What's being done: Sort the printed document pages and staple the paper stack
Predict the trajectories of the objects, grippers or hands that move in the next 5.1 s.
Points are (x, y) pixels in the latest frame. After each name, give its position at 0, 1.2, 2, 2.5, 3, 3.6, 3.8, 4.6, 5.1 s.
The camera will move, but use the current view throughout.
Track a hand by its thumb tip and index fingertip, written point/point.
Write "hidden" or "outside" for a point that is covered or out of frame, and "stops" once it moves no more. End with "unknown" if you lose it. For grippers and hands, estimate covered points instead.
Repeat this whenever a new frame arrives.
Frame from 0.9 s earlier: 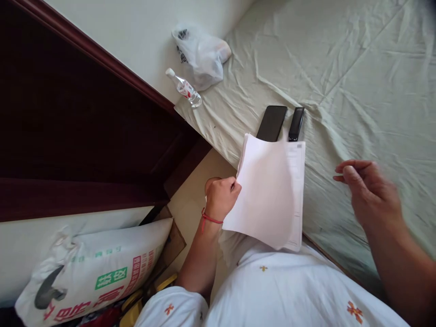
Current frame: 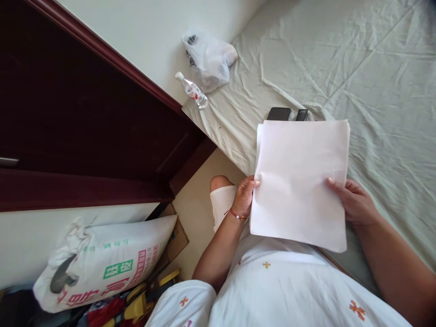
stack of white paper: (300, 183) (305, 196) (324, 197) (326, 196) (333, 194) (341, 191) (341, 190) (340, 193) (334, 191)
black stapler: (301, 116) (301, 116) (300, 124) (296, 126) (296, 125) (296, 126) (295, 135) (295, 127) (295, 127)
left hand: (260, 182)/(262, 184) (274, 171)/(274, 176) (305, 125)/(296, 120) (301, 126)/(292, 123) (300, 126)/(292, 124) (302, 117)/(292, 113) (313, 110)/(312, 104) (294, 102)/(292, 103) (288, 164)/(290, 169)
right hand: (323, 180)/(323, 191) (321, 181)/(327, 187) (339, 170)/(340, 181) (341, 170)/(340, 178) unknown

